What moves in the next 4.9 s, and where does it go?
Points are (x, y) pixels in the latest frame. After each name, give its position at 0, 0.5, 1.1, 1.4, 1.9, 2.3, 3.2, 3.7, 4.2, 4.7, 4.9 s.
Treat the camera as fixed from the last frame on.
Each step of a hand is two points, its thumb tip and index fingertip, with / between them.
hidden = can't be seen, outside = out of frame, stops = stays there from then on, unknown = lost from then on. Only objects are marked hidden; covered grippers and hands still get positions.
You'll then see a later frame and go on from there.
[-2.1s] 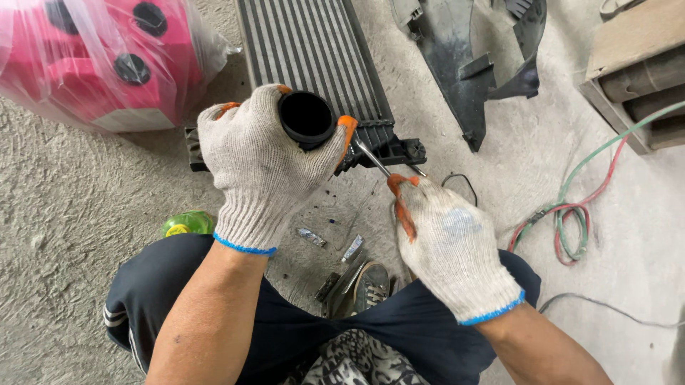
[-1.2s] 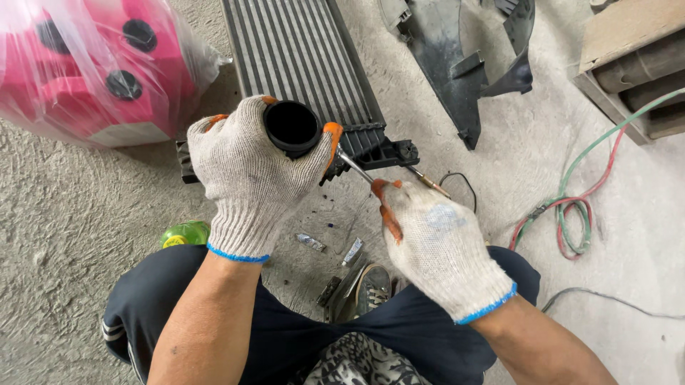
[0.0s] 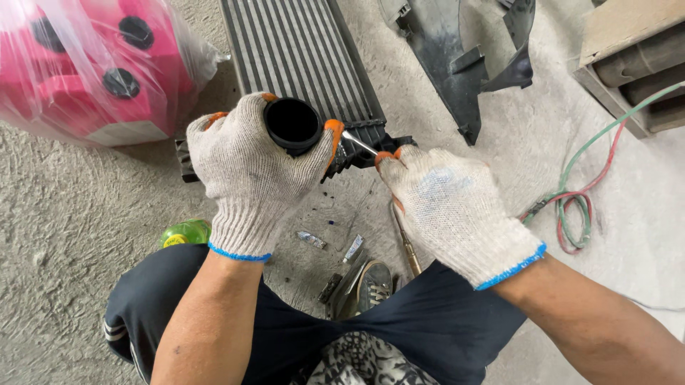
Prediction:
finned intercooler with black plastic end tank: (302, 81) (301, 81) (300, 80) (300, 79) (306, 79) (325, 76) (326, 73) (327, 77) (325, 77) (334, 89) (331, 91)
flat-blade screwdriver: (379, 156) (379, 154) (371, 157) (367, 157) (377, 168) (378, 166) (379, 178) (380, 179) (388, 208) (386, 203) (372, 208)
left hand: (337, 127)/(282, 109) (335, 126)/(282, 108) (336, 125)/(282, 110) (336, 125)/(281, 107) (336, 126)/(281, 109) (333, 122)/(281, 105) (333, 122)/(282, 105) (335, 123)/(282, 104) (335, 122)/(283, 104) (321, 152)/(287, 131) (330, 164)/(292, 134)
right hand: (394, 181)/(390, 165) (392, 178)/(386, 160) (384, 177)/(382, 164) (382, 176)/(377, 160) (392, 191)/(388, 179) (392, 190)/(389, 177) (392, 217)/(388, 188) (395, 219)/(394, 200) (398, 240)/(399, 210) (392, 210)/(376, 206) (368, 219)/(369, 207)

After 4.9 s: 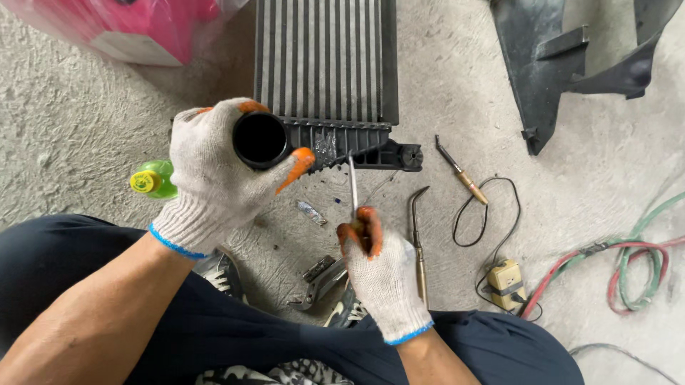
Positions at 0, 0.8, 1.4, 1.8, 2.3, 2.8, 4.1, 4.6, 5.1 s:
finned intercooler with black plastic end tank: (323, 75) (325, 82) (323, 84) (322, 84) (322, 82) (321, 81) (312, 80) (288, 45) (301, 47)
flat-blade screwdriver: (355, 216) (347, 201) (344, 199) (339, 200) (337, 199) (337, 201) (353, 220) (352, 226) (341, 204)
left hand: (305, 161)/(263, 119) (309, 162)/(266, 117) (309, 160)/(266, 116) (308, 159)/(267, 116) (310, 161)/(266, 115) (307, 158)/(264, 115) (301, 153)/(257, 118) (299, 150)/(253, 121) (305, 126)/(250, 88)
right hand: (344, 228)/(355, 213) (342, 213)/(349, 195) (336, 212)/(347, 197) (330, 211)/(341, 203) (337, 226)/(346, 203) (330, 216)/(340, 203) (352, 239)/(350, 223) (356, 231)/(344, 227) (341, 224)/(339, 209)

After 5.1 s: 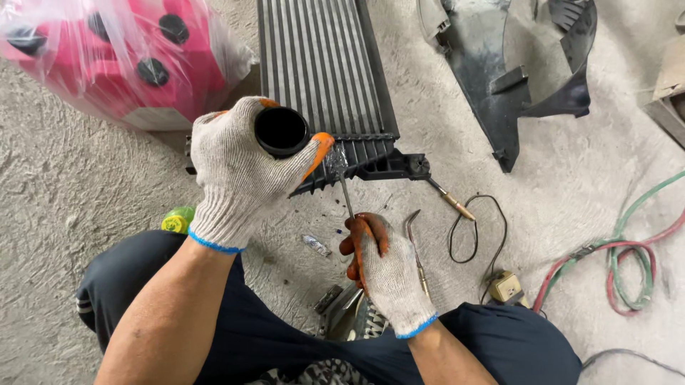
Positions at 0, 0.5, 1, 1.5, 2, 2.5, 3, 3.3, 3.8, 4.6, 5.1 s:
finned intercooler with black plastic end tank: (319, 83) (316, 82) (297, 80) (301, 86) (303, 85) (303, 86) (305, 85) (303, 86) (305, 85) stops
flat-blade screwdriver: (352, 217) (347, 219) (341, 213) (352, 221) (344, 213) (354, 201) (342, 207) (347, 207) (339, 207) (341, 202) (344, 200)
right hand: (356, 234)/(350, 223) (345, 233)/(347, 231) (337, 221)/(340, 221) (350, 232)/(354, 232) (341, 227)/(344, 218) (350, 214)/(357, 211) (340, 220)/(344, 212) (345, 218)/(345, 214) (337, 224)/(338, 212) (340, 214)/(341, 207) (344, 205)/(342, 214)

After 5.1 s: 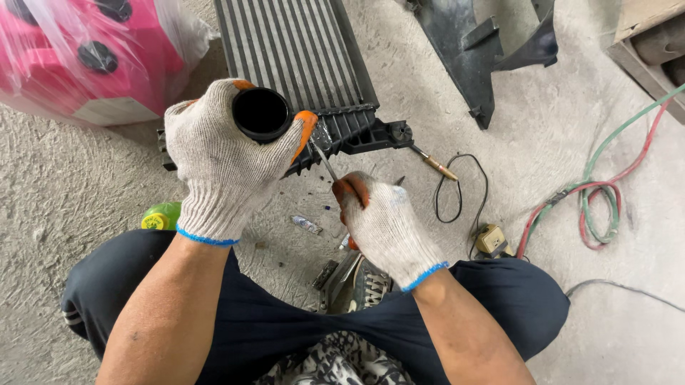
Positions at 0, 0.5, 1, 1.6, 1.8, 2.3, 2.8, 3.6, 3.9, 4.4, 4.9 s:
flat-blade screwdriver: (337, 182) (349, 191) (350, 194) (346, 209) (341, 186) (361, 208) (333, 188) (340, 194) stops
right hand: (339, 187)/(337, 197) (349, 204)/(351, 206) (352, 212)/(356, 205) (346, 221)/(349, 219) (338, 200)/(344, 197) (346, 227)/(354, 219) (333, 191)/(329, 191) (348, 206)/(338, 196) (342, 210)/(335, 198) (340, 211)/(336, 218) (345, 205)/(338, 208)

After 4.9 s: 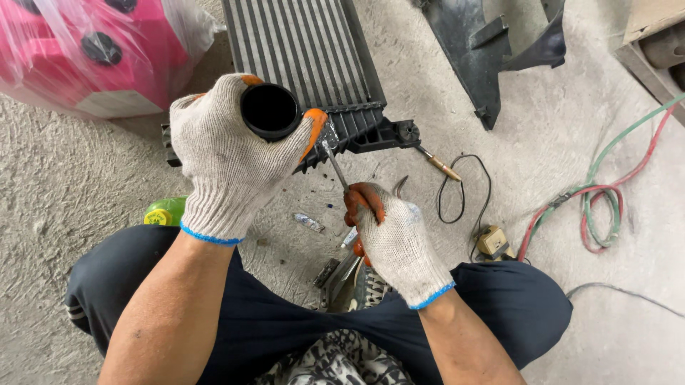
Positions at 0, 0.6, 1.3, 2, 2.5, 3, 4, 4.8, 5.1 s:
flat-blade screwdriver: (347, 188) (352, 185) (358, 192) (349, 205) (354, 192) (334, 205) (350, 187) (345, 204) (342, 196)
right hand: (352, 202)/(344, 204) (362, 200)/(353, 190) (353, 206)/(356, 192) (350, 219)/(354, 199) (354, 204)/(352, 193) (340, 216)/(338, 199) (356, 210)/(357, 182) (356, 206)/(344, 194) (344, 203)/(342, 190)

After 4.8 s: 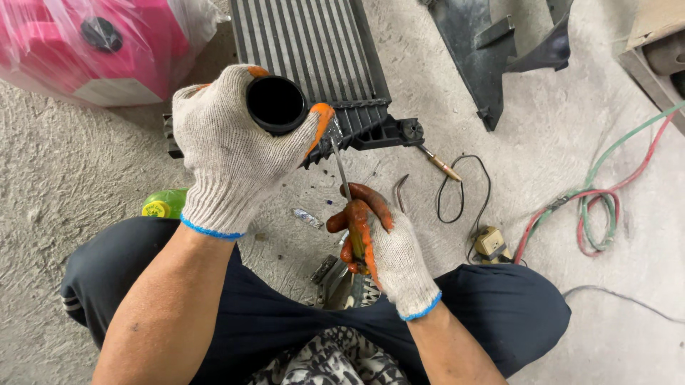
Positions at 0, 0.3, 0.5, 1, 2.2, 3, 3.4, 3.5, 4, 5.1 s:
finned intercooler with black plastic end tank: (305, 62) (306, 62) (307, 62) (307, 60) (303, 60) (335, 57) (335, 51) (327, 54) (296, 54) (317, 78)
flat-blade screwdriver: (349, 199) (345, 190) (346, 190) (342, 190) (352, 198) (363, 199) (360, 194) (363, 211) (362, 202) (462, 184)
left hand: (324, 115)/(277, 90) (325, 114)/(274, 86) (326, 115)/(275, 91) (322, 112)/(274, 89) (320, 112)/(271, 92) (306, 108)/(262, 78) (301, 113)/(263, 87) (303, 113)/(262, 85) (318, 115)/(266, 90) (307, 110)/(260, 80)
right hand: (360, 201)/(347, 189) (348, 198)/(346, 184) (344, 199)/(343, 184) (341, 216)/(341, 191) (354, 221)/(350, 203) (363, 212)/(362, 190) (360, 207)/(358, 198) (363, 215)/(360, 203) (364, 215)/(357, 200) (465, 190)/(462, 171)

